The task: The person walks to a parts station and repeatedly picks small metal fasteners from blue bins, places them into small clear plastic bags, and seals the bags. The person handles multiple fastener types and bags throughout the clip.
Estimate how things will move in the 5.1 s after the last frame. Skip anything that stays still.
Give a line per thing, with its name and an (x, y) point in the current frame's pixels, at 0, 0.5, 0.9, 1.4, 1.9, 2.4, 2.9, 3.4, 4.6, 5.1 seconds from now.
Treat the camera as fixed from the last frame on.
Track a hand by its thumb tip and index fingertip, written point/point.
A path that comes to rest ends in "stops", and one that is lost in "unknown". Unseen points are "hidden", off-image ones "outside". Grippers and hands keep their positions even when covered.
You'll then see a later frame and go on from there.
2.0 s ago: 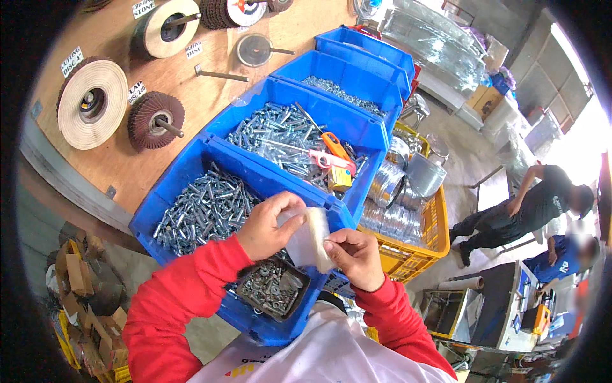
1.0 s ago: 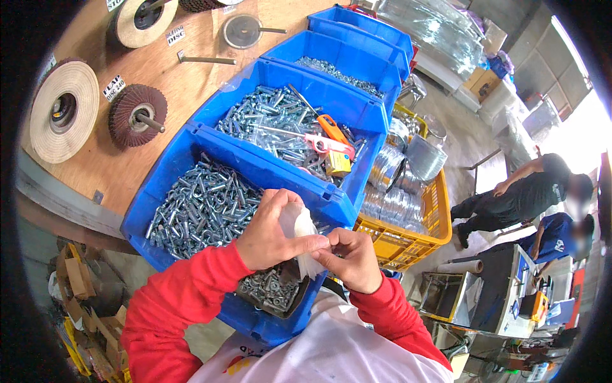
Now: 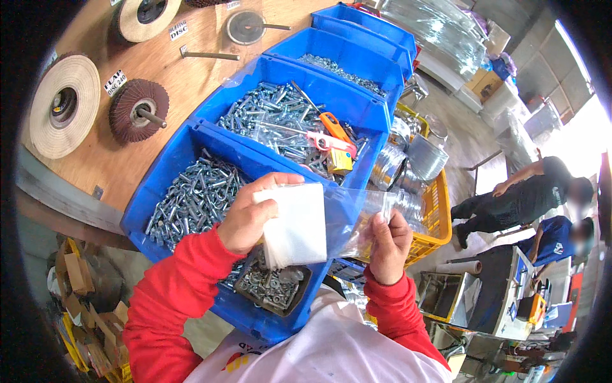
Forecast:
stack of small plastic zip bags: (293, 225) (302, 230) (268, 239) (305, 239) stops
clear plastic zip bag: (359, 223) (369, 225) (387, 195) (365, 201) (332, 213) (303, 215) (304, 192) (194, 180) (228, 193) (242, 198)
handful of metal hook bolts: hidden hidden hidden hidden hidden hidden hidden hidden (256, 154) (233, 160)
left hand: (280, 211)/(302, 181) (283, 215)/(309, 192) (266, 167)/(278, 197) (324, 207)/(307, 192) (319, 221)/(319, 219) (323, 226)/(315, 231) (288, 221)/(298, 199) (181, 189)/(187, 181) (224, 196)/(223, 169) (243, 204)/(238, 183)
right hand: (380, 214)/(373, 223) (386, 211)/(379, 218) (423, 203)/(415, 211) (388, 210)/(389, 214) (325, 249)/(337, 217) (321, 234)/(326, 239) (329, 206)/(327, 204) (231, 201)/(214, 188) (267, 121)/(250, 122) (249, 119)/(235, 117)

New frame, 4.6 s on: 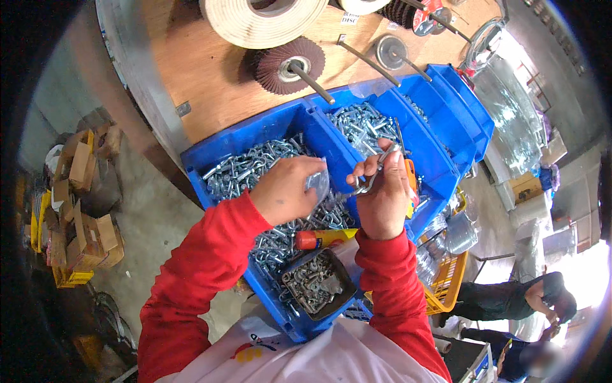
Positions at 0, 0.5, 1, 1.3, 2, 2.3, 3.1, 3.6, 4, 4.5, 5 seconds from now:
clear plastic zip bag: (318, 188) (326, 199) (328, 198) (331, 198) (345, 205) (321, 192) (329, 200) (335, 197) (339, 201) (329, 193) (331, 191)
handful of metal hook bolts: (373, 172) (360, 168) (349, 174) (348, 175) hidden hidden hidden hidden hidden hidden hidden
handful of straight metal bolts: hidden hidden hidden hidden hidden hidden hidden (387, 139) (360, 180) hidden hidden
left hand: (313, 188)/(324, 165) (325, 204)/(330, 183) (324, 202)/(324, 185) (327, 203)/(331, 183) (328, 213)/(345, 181) (310, 202)/(323, 167) (319, 208)/(331, 194) (324, 201)/(337, 181) (334, 203)/(343, 183) (322, 197)/(333, 171) (311, 194)/(316, 162)
right hand: (399, 152)/(381, 142) (397, 146)/(380, 134) (374, 148)/(361, 140) (353, 170)/(350, 168) (357, 203)/(362, 210) (404, 157)/(397, 170) (385, 145)/(382, 139) (385, 142)/(385, 137) (354, 181)/(350, 174) (364, 194)/(372, 151) (441, 152)/(437, 150)

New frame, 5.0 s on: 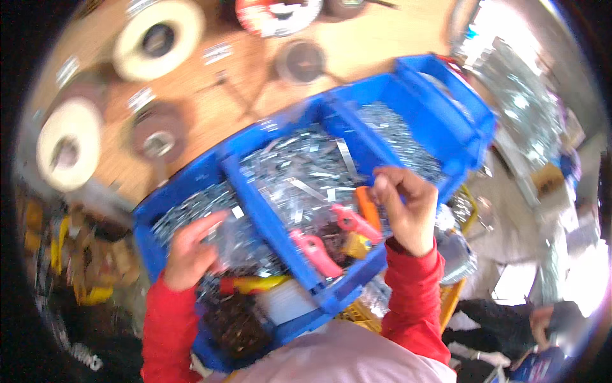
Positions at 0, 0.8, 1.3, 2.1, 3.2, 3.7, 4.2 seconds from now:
clear plastic zip bag: (237, 244) (232, 242) (236, 244) (234, 244) (233, 244) (251, 253) (244, 244)
handful of small metal nuts: hidden hidden (436, 157) (370, 272) (420, 154) (291, 249) hidden
left hand: (211, 250)/(223, 215) (205, 248)/(219, 217) (208, 248)/(224, 221) (204, 246)/(220, 216) (207, 248)/(224, 221) (242, 262)/(256, 231) (244, 253)/(257, 229)
right hand: (379, 183)/(376, 180) (387, 165)/(392, 155) (444, 150)/(438, 150) (416, 265)/(374, 233) (413, 152)/(418, 150) (274, 260)/(278, 241) (224, 228)/(232, 213)

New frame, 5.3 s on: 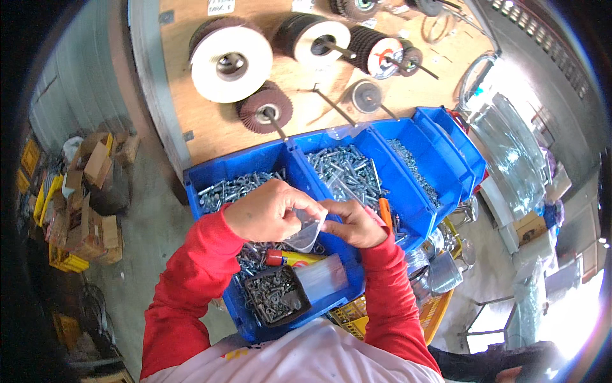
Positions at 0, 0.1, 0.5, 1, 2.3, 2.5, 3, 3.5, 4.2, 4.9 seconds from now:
clear plastic zip bag: (306, 232) (314, 231) (377, 227) (388, 257) (379, 281) (377, 277) (358, 275) (355, 285) (354, 291) (449, 174)
left hand: (294, 217)/(320, 215) (301, 216)/(325, 220) (338, 228)/(334, 219) (336, 227)/(351, 195) (345, 262)/(345, 261) (341, 261)/(341, 260) (336, 261)/(333, 261) (320, 248)/(318, 244) (314, 248)/(316, 246) (439, 138)/(428, 146)
right hand: (318, 227)/(309, 214) (321, 224)/(319, 222) (379, 225)/(376, 226) (383, 228)/(384, 229) (354, 265)/(356, 260) (354, 262)/(357, 260) (352, 266)/(353, 265) (336, 263)/(339, 261) (336, 268)/(339, 263) (424, 281)/(414, 278)

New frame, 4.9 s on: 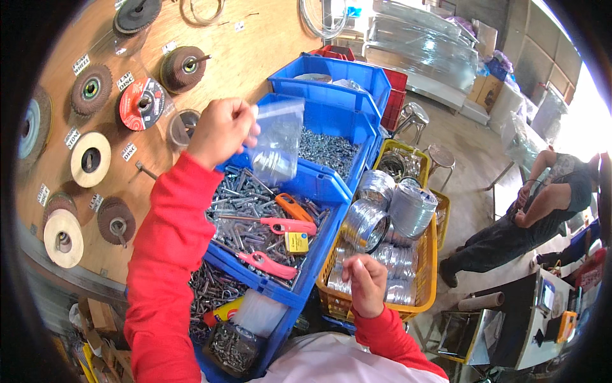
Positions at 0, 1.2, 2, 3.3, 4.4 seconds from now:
stack of small plastic zip bags: (259, 313) (252, 317) (246, 353) (224, 319) (217, 306)
clear plastic zip bag: (277, 142) (253, 151) stops
left hand: (252, 110)/(250, 127) (234, 310)/(229, 305) (244, 348)/(240, 333) (202, 320)/(240, 283) (202, 317)/(229, 279)
right hand: (357, 262)/(344, 265) (277, 323)/(292, 287) (248, 342)/(243, 326) (247, 326)/(243, 313) (247, 325)/(240, 324)

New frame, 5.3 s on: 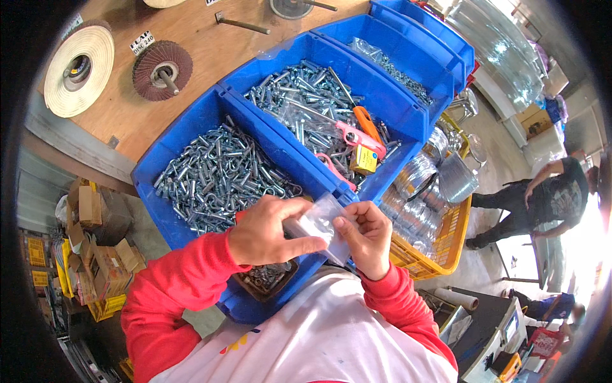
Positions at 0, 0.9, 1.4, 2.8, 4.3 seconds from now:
stack of small plastic zip bags: (301, 230) hidden hidden hidden (310, 219)
clear plastic zip bag: (328, 227) (319, 220) (314, 221) (303, 215) (150, 184)
left hand: (318, 232)/(313, 214) (310, 214)/(305, 217) (315, 220)/(305, 224) (303, 257)/(297, 257) (151, 205)/(148, 184)
right hand: (337, 219)/(339, 218) (330, 216)/(339, 202) (322, 227)/(320, 213) (340, 247)/(361, 230) (221, 200)/(219, 198)

